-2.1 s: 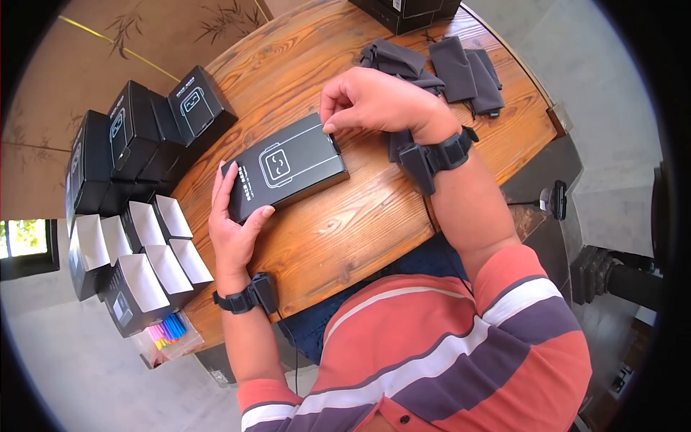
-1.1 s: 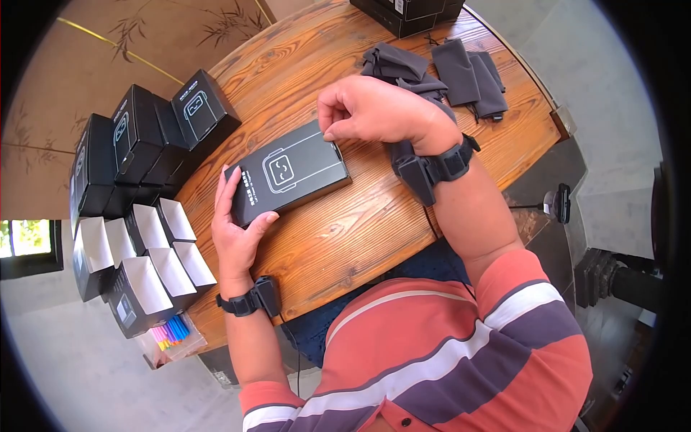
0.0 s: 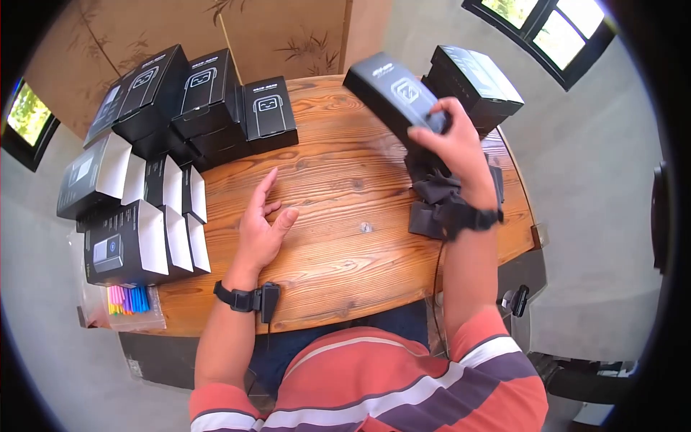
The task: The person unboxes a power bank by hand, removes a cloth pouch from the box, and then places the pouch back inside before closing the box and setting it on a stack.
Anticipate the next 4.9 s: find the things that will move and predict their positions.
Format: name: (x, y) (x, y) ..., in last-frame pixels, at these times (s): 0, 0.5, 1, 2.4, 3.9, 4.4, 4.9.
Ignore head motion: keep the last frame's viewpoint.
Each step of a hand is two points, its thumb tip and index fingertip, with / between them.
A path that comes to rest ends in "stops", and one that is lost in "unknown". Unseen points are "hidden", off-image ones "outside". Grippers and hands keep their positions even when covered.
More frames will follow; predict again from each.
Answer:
black box with smiley logo: (397, 99) (406, 99) (410, 104) (410, 104) (392, 92) (296, 184) (271, 231)
black box with smiley logo: (269, 112) (269, 112) (269, 112) (307, 148) stops
left hand: (297, 210)/(273, 170) (297, 207)/(281, 176) (282, 198)/(273, 178) (281, 209)/(270, 171) (286, 204)/(282, 184) (159, 249)/(166, 230) (82, 276)/(92, 271)
right hand: (415, 132)/(435, 115) (405, 113)/(431, 108) (285, 154)/(280, 113) (314, 185)/(329, 143) (407, 110)/(423, 93) (359, 221)/(343, 159) (346, 262)/(317, 203)

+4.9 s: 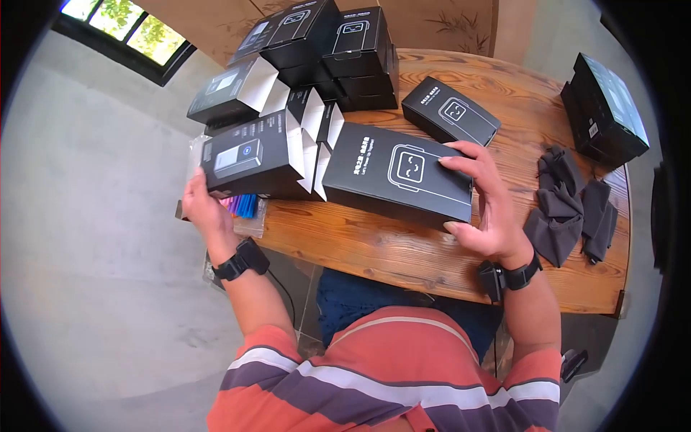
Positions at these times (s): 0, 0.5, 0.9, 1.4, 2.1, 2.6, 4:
black box with smiley logo: (397, 175) (403, 199) (408, 193) (423, 178) hidden hidden hidden
black box with smiley logo: (450, 112) (450, 112) (450, 112) (450, 112) (450, 112) (450, 112) (439, 171)
black printed packaging sleeve: (250, 154) (260, 170) (262, 177) (279, 161) (428, 154) (543, 93) (547, 100)
left hand: (197, 169)/(209, 167) (185, 171)/(200, 166) (193, 164)/(212, 155) (193, 167)/(212, 152) (341, 146)/(344, 114) (385, 166)/(387, 142) (423, 198)/(420, 139)
right hand: (455, 229)/(447, 162) (471, 248)/(447, 177) (478, 246)/(457, 174) (468, 231)/(462, 167) (480, 215)/(491, 146) (541, 109)/(570, 99) (477, 209)/(481, 141)

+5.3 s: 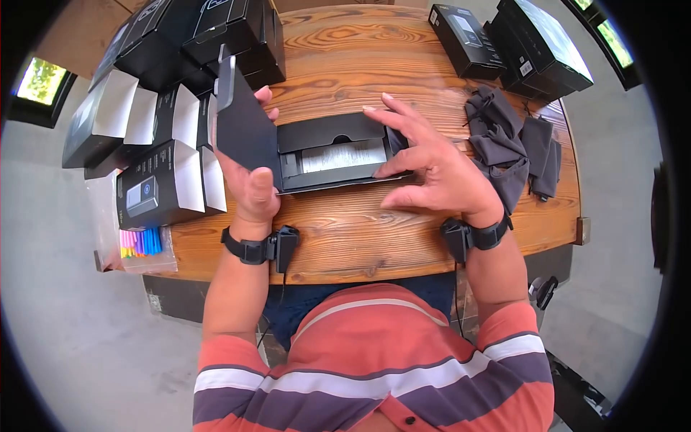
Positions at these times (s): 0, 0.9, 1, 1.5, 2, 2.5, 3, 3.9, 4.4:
black box with smiley logo: (329, 153) (357, 147) (356, 148) (353, 146) (339, 155) (339, 152) (344, 153) (344, 149) (345, 147)
gray cloth pouch: (537, 146) (537, 146) (536, 142) (552, 116) (358, 101) (355, 148) (350, 142) (336, 137) (340, 142)
left hand: (267, 167)/(238, 92) (296, 153)/(276, 88) (296, 153)/(276, 89) (295, 151)/(273, 90) (296, 150)/(278, 91) stops
right hand: (392, 188)/(385, 178) (541, 151)/(553, 160) (529, 156)/(548, 162) (546, 127)/(557, 130) (384, 115)/(385, 70) (384, 158)/(375, 142) (377, 147)/(378, 133) (362, 141)/(364, 128) (365, 138)/(365, 135)

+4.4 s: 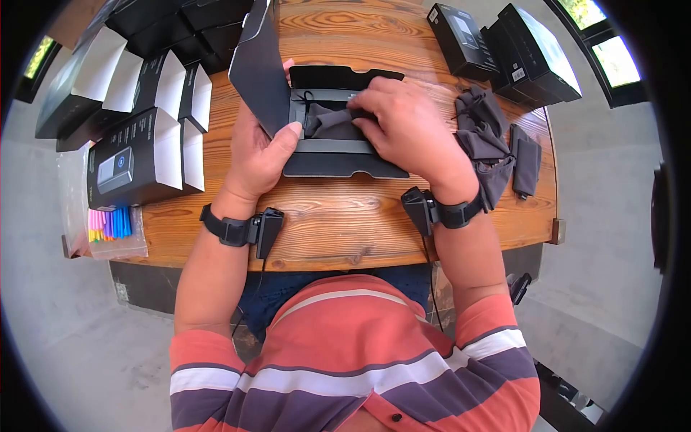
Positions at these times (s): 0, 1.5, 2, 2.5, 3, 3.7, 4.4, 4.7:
black box with smiley logo: (341, 127) (356, 123) (371, 125) (371, 127) (360, 127) (350, 124) (349, 126) (328, 136)
left hand: (295, 126)/(283, 65) (273, 105)/(267, 58) (339, 144)/(318, 88) (338, 138)/(320, 89) (327, 132)/(319, 93) (325, 130)/(318, 93) (69, 175)/(60, 175) (84, 180)/(78, 177)
right hand: (361, 120)/(361, 118) (396, 145)/(385, 95) (425, 88)/(423, 99) (411, 110)/(416, 97) (409, 125)/(417, 102) (392, 173)/(396, 123) (393, 165)/(399, 120) (383, 180)/(388, 129)

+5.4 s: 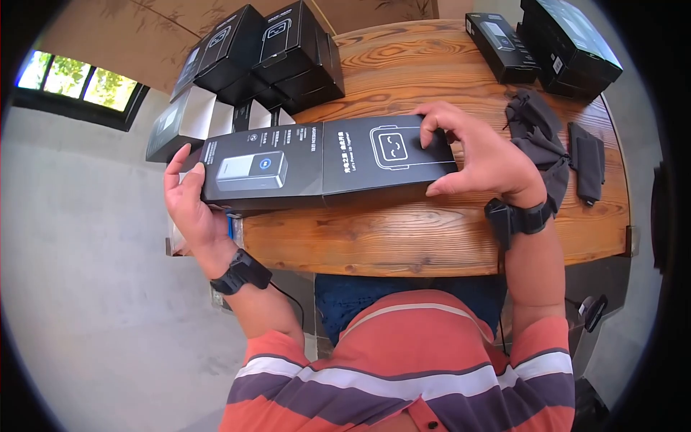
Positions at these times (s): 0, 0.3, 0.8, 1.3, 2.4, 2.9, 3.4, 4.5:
black box with smiley logo: (387, 157) (413, 141) hidden hidden hidden hidden hidden hidden
black printed packaging sleeve: (262, 167) (307, 144) (382, 133) (492, 17) (505, 33) stops
left hand: (197, 166)/(186, 145) (235, 141)/(222, 124) (347, 122)/(329, 85) (341, 116)/(332, 94) (356, 127)/(358, 116) (270, 121)/(275, 107) (175, 154)/(178, 141) (267, 51)/(278, 61)
right hand: (434, 195)/(430, 144) (420, 187)/(422, 133) (426, 179)/(404, 112) (497, 29)/(513, 9) (530, 123)/(541, 110) (535, 119)/(541, 111) (532, 110)/(542, 108) (528, 102)/(532, 102)

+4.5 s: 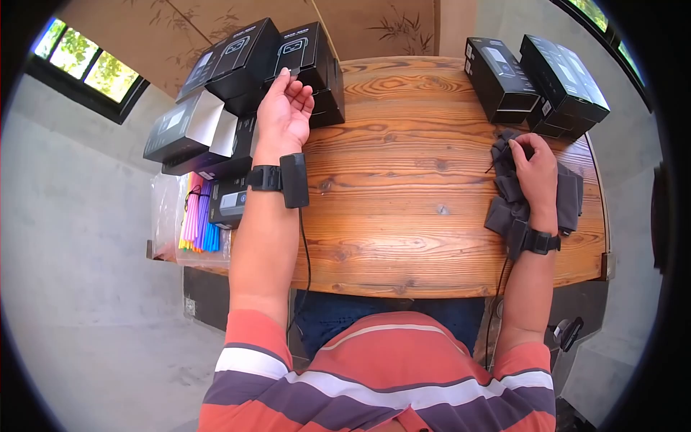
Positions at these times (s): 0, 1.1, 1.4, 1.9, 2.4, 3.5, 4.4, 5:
black box with smiley logo: (297, 57) (393, 136) (399, 158) (400, 166) (405, 176) (424, 185) (411, 186) (411, 186)
gray cloth pouch: (506, 151) (506, 151) (506, 151) (506, 151) (506, 151) (506, 151) (511, 153) (515, 123)
left hand: (282, 69)/(291, 80) (369, 166)/(368, 178) (386, 194)/(393, 204) (383, 126)/(370, 100) (401, 158)/(384, 133) (426, 175)/(425, 145) (381, 157)/(381, 154) (386, 159)/(382, 153)
right hand: (515, 142)/(519, 142) (515, 139)/(518, 139) (506, 140)/(507, 138) (446, 178)/(447, 156) (423, 212)/(424, 175) (454, 178)/(452, 165) (526, 153)/(535, 140) (520, 134)/(528, 113)

